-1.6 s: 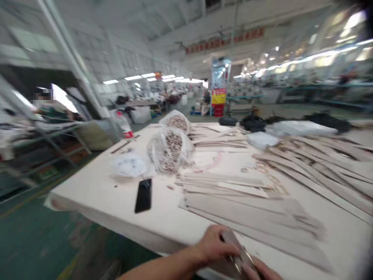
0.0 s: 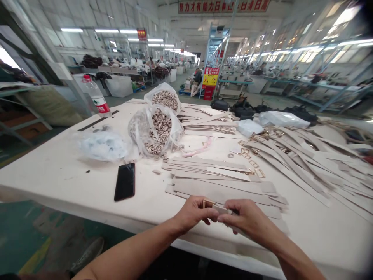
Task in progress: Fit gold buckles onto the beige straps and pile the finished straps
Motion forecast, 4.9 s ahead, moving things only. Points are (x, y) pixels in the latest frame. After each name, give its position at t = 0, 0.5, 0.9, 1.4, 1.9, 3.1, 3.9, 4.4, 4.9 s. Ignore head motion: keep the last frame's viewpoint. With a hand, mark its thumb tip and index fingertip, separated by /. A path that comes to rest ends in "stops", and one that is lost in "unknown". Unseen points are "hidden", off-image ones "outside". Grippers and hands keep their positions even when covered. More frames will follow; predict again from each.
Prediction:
beige strap: (245, 222) (228, 193) (231, 193) (241, 211) (263, 225) (266, 230) outside outside outside
gold buckle: (206, 205) (193, 180) (193, 179) (197, 183) (204, 195) (206, 205) (201, 257) (199, 261) (201, 261)
small beige keeper loop: (231, 155) (231, 155) (230, 152) (208, 189) (211, 198) (214, 209) (206, 269) (201, 272) (203, 271)
left hand: (218, 213)/(217, 213) (199, 183)/(199, 185) (200, 181)/(200, 181) (205, 187)/(204, 182) (214, 199)/(212, 194) (217, 212)/(210, 205) (209, 266)/(209, 261) (207, 271)/(207, 271) (213, 272)/(209, 267)
right hand: (217, 217)/(224, 224) (235, 158)/(231, 156) (230, 153)/(228, 153) (215, 191)/(215, 189) (221, 196)/(220, 190) (221, 228)/(221, 207) outside/(201, 258) (209, 276)/(210, 278) (211, 272)/(216, 279)

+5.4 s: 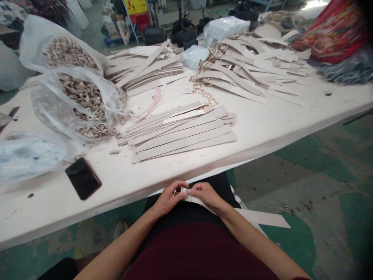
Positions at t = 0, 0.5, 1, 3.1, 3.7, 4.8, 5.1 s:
beige strap: (236, 213) (236, 212) (235, 213) (186, 203) (236, 214) (232, 212) (233, 212)
gold buckle: (178, 191) (180, 200) (179, 197) hidden (178, 203) stops
small beige keeper loop: (185, 194) (186, 199) (186, 197) hidden (184, 201) stops
left hand: (189, 196)/(189, 187) (187, 206)/(192, 195) (188, 205)/(188, 194) (180, 207)/(183, 198) (190, 210)/(190, 194) (190, 209)/(191, 197) (186, 210)/(189, 198)
right hand: (188, 191)/(192, 195) (189, 196)/(193, 198) (189, 195)/(193, 198) (179, 202)/(181, 204) (189, 201)/(192, 202) stops

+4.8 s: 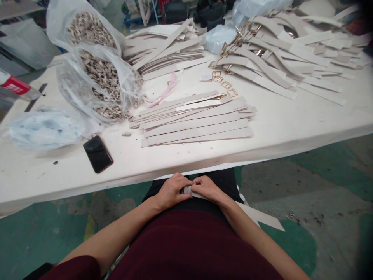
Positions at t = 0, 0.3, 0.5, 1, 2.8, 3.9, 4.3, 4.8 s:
beige strap: (234, 207) (235, 207) (233, 207) (228, 198) (331, 42) hidden hidden hidden
gold buckle: (182, 190) (183, 191) (181, 191) (178, 187) (242, 56) hidden hidden hidden
small beige keeper loop: (188, 190) (187, 190) (185, 191) (183, 189) (255, 55) hidden hidden hidden
beige strap: (184, 100) (184, 100) (184, 100) (184, 100) (184, 100) (182, 95) (193, 160) (193, 173)
left hand: (191, 197)/(195, 186) (188, 197)/(192, 187) (185, 197)/(189, 187) (182, 186)/(182, 184) (174, 153)/(175, 152) (169, 153)/(171, 151) (160, 133)/(165, 133) (182, 167)/(186, 159)
right hand: (193, 189)/(195, 192) (191, 189)/(194, 192) (190, 189)/(192, 194) (191, 191)/(190, 192) (294, 47)/(290, 52) (182, 102)/(180, 95) (203, 158)/(197, 151) (193, 173)/(189, 179)

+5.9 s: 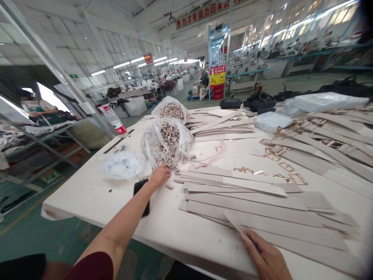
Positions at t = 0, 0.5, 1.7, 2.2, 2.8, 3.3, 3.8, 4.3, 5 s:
beige strap: (268, 257) (267, 274) outside outside (227, 237) (271, 274) outside (305, 267) (316, 256)
small beige keeper loop: hidden (178, 183) (211, 219) (210, 223) (217, 224) (223, 224) (225, 226) (264, 229) (276, 223)
left hand: (171, 174)/(170, 174) (174, 182)/(175, 180) (212, 219)/(213, 214) (215, 223)/(218, 222) (215, 231)/(220, 221) (220, 229)/(224, 222) (225, 220)/(222, 217) (245, 217)/(244, 215) (261, 170)/(261, 168)
right hand: (242, 238)/(238, 229) (233, 239)/(227, 228) (231, 243)/(221, 229) (237, 249)/(224, 239) unknown

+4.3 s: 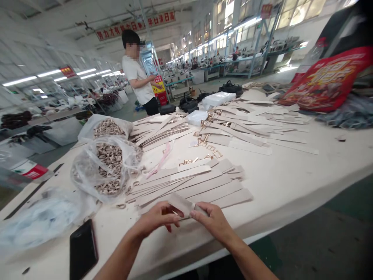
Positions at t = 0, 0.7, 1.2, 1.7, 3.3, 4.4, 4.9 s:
beige strap: (216, 222) (220, 211) (221, 217) (219, 248) (210, 256) hidden hidden
small beige keeper loop: (193, 210) (201, 200) (207, 198) (209, 227) (202, 243) hidden hidden
gold buckle: (197, 159) (200, 159) (188, 162) (168, 194) (195, 231) hidden hidden
left hand: (179, 209)/(181, 207) (196, 161)/(196, 159) (187, 162)/(185, 161) (167, 195)/(168, 191) (191, 228)/(192, 230) unknown
right hand: (193, 212)/(191, 218) (203, 199)/(196, 197) (208, 198)/(202, 199) (210, 224)/(203, 223) (199, 236)/(201, 236) unknown

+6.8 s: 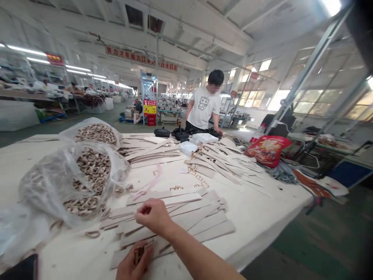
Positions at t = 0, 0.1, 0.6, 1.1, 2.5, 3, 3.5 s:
beige strap: (169, 245) (181, 242) (199, 244) (201, 241) (162, 259) (183, 271) outside
gold buckle: (139, 254) (138, 252) (148, 251) (148, 250) (146, 265) (165, 275) outside
small beige keeper loop: (138, 214) (156, 231) (166, 256) (171, 248) (159, 258) outside outside
left hand: (152, 248)/(149, 246) (152, 247)/(149, 243) (160, 246)/(155, 239) (157, 246)/(154, 238) (157, 260)/(157, 252) outside/(175, 275) outside
right hand: (138, 216)/(137, 216) (157, 237)/(155, 238) (167, 254)/(169, 257) (170, 252)/(171, 255) (161, 257)/(160, 253) unknown

